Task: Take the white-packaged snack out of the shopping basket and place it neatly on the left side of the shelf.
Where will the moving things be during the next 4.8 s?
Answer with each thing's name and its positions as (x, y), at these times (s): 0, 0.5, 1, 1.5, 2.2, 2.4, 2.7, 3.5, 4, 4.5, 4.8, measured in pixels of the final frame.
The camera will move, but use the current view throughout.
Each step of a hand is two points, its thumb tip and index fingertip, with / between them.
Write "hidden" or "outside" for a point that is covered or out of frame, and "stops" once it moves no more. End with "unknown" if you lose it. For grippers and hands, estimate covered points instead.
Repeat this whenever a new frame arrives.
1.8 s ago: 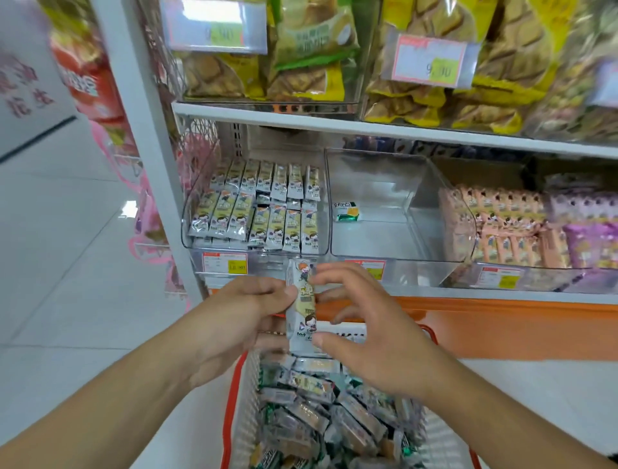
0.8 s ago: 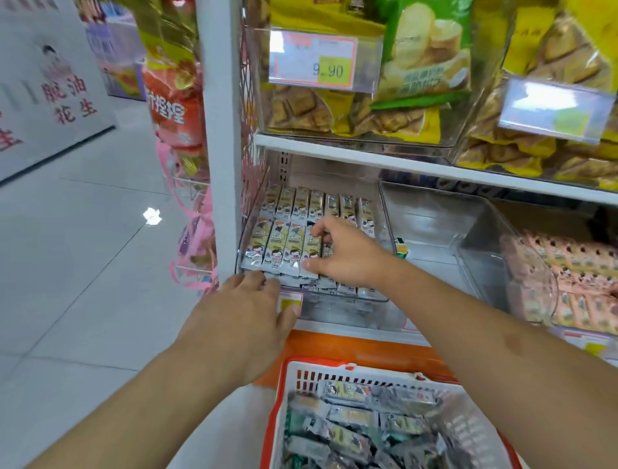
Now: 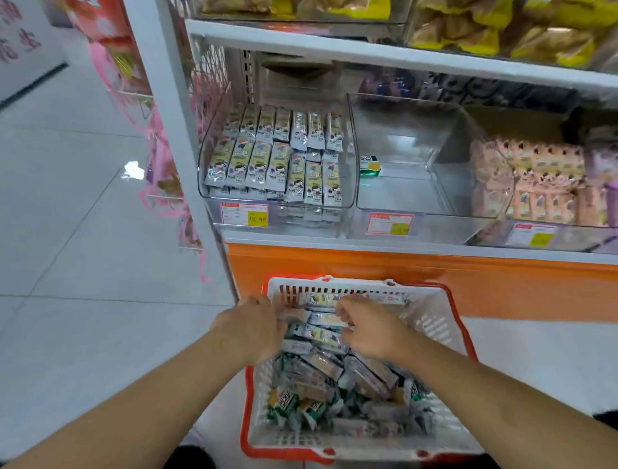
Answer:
white snack packet: (323, 337) (318, 343) (345, 309) (322, 264) (299, 167) stops
white snack packet: hidden hidden hidden hidden hidden hidden hidden hidden (327, 334) (333, 272) (339, 256)
left hand: (281, 316)/(257, 297) (289, 358)/(257, 308) (363, 329)/(347, 325) (333, 256)/(321, 261) (272, 216)/(255, 186) (273, 218)/(254, 189) (273, 221)/(257, 182) (279, 356)/(254, 311) (276, 334)/(260, 338) (329, 264)/(337, 273) (335, 252)/(350, 252)
right hand: (341, 329)/(340, 318) (330, 355)/(334, 337) (365, 308)/(332, 304) (311, 291)/(310, 232) (286, 181)/(292, 144) (284, 179)/(290, 144) (287, 178)/(292, 142) (368, 387)/(356, 348) (333, 355)/(338, 343) (379, 297)/(336, 263) (348, 291)/(338, 216)

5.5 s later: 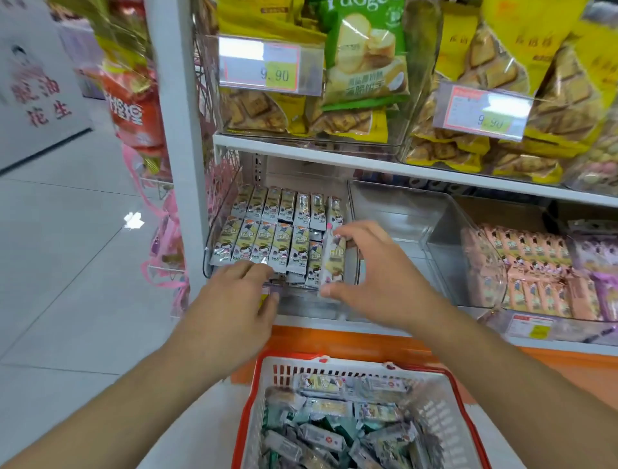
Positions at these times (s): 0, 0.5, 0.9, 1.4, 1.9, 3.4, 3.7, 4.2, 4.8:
white snack packet: (334, 259) (316, 251) stops
white snack packet: hidden hidden hidden hidden hidden (337, 347) (340, 346) (341, 251) (336, 255)
left hand: (278, 292)/(276, 271) (273, 312)/(262, 279) (279, 312)/(267, 266) (285, 410)/(262, 374) (288, 442)/(246, 388) (335, 317)/(330, 312) (339, 318)/(328, 306) (284, 289)/(274, 268) (285, 297)/(279, 279)
right hand: (316, 289)/(330, 231) (302, 268)/(312, 223) (308, 268)/(315, 220) (358, 414)/(351, 407) outside/(365, 459) (338, 395)/(342, 296) (331, 383)/(334, 297) (333, 267)/(339, 207) (327, 270)/(329, 219)

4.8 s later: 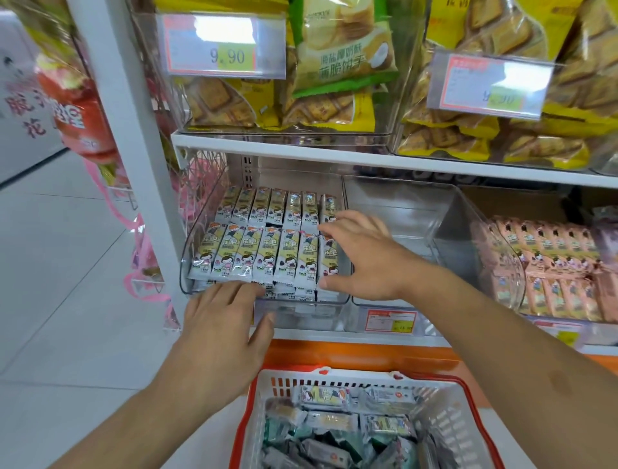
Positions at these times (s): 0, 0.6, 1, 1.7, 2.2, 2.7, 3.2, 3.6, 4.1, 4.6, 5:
white snack packet: hidden hidden hidden outside (338, 438) (317, 396) (313, 387) (311, 395) (268, 230) (226, 190) (224, 194)
left hand: (269, 314)/(263, 292) (284, 408)/(268, 383) outside/(236, 418) (275, 465)/(266, 433) outside/(339, 439) (323, 407)/(319, 381) (319, 381)/(298, 354) (306, 363)/(312, 368) (203, 291)/(213, 294) (194, 282)/(220, 270) (203, 287)/(219, 278)
right hand: (318, 278)/(320, 221) (370, 442)/(356, 419) outside outside/(353, 468) (354, 378)/(371, 408) (367, 381)/(366, 372) (292, 452)/(326, 387) (298, 455)/(309, 339) (252, 247)/(277, 199) (213, 201)/(230, 169) (213, 201)/(235, 164)

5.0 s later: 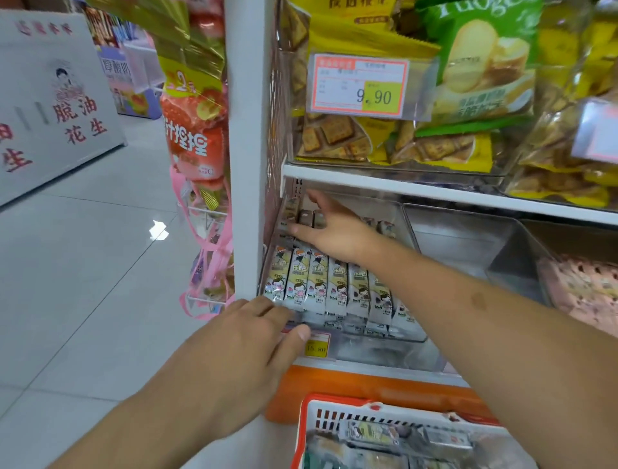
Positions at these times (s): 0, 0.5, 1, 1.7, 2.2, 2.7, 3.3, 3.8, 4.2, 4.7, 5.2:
white snack packet: (372, 432) (372, 432) (364, 449) (418, 462) (420, 412) (325, 231) (305, 217) stops
left hand: (310, 324)/(305, 309) (342, 444)/(312, 425) outside/(288, 449) outside/(425, 459) (426, 403)/(424, 422) (318, 331)/(307, 319) (320, 331)/(305, 309) (349, 452)/(325, 431) outside/(297, 453) outside/(288, 461) (448, 449)/(438, 462)
right hand: (288, 226)/(306, 188) (390, 467)/(379, 452) outside/(382, 427) (449, 460)/(413, 412) outside/(445, 367) (319, 239)/(335, 206) (302, 224)/(316, 187) (403, 414)/(404, 419) (428, 444)/(461, 445) outside/(452, 463) outside/(424, 423)

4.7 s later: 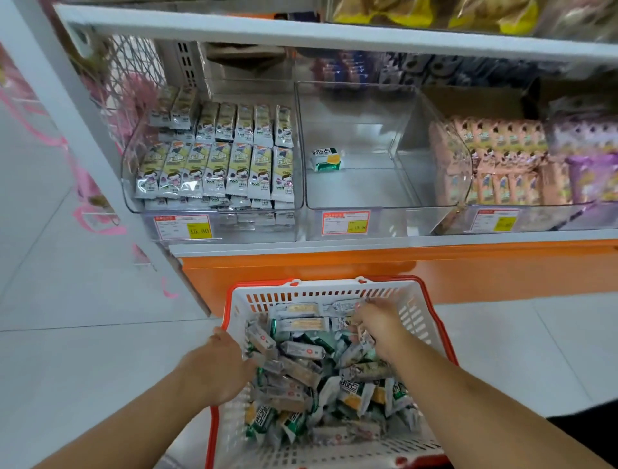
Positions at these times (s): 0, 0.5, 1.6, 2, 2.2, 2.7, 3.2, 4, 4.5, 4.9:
white snack packet: (363, 331) (279, 303) (230, 159) (200, 109) stops
white snack packet: (261, 339) (261, 339) (261, 339) (261, 339) (261, 339) (261, 339) (262, 335) (282, 324) (269, 285) (253, 253)
left hand: (253, 353)/(214, 333) (276, 272)/(280, 288) (166, 193)/(176, 190) (157, 188)/(177, 204) (165, 192)/(176, 202) (211, 235)/(211, 242) (248, 355)/(214, 320) (265, 312)/(257, 324) (278, 265)/(269, 279) (234, 213)/(244, 242)
right hand: (359, 321)/(360, 313) (279, 297)/(268, 262) (211, 187)/(222, 123) (187, 124)/(198, 83) (185, 115)/(196, 85) (221, 161)/(212, 150) (266, 364)/(255, 329) (297, 329)/(281, 305) (256, 321)/(256, 237) (229, 285)/(230, 197)

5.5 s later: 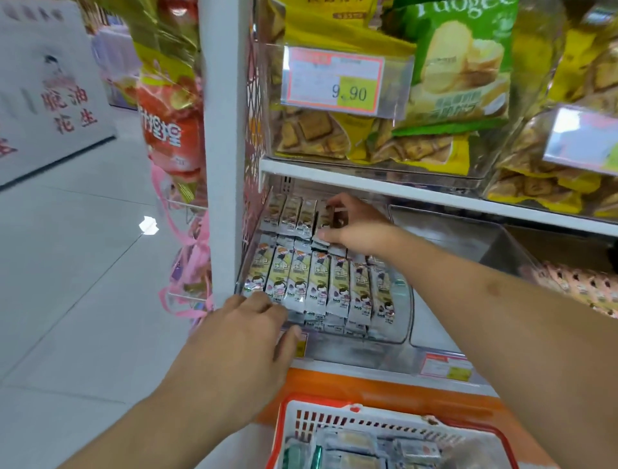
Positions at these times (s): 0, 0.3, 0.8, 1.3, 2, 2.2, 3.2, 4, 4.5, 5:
white snack packet: outside outside outside outside outside outside (406, 455) (344, 225) (343, 227) (361, 241)
left hand: (298, 321)/(289, 323) (301, 321)/(290, 321) (339, 376)/(325, 370) outside/(270, 442) outside outside (387, 406)/(395, 410) (303, 332)/(294, 316) (310, 336)/(294, 315) (347, 416)/(317, 412)
right hand: (316, 231)/(326, 202) (314, 228)/(322, 196) (357, 290)/(355, 272) outside outside outside/(393, 427) outside/(389, 382) (336, 233)/(344, 210) (335, 233)/(343, 203) (381, 384)/(370, 363)

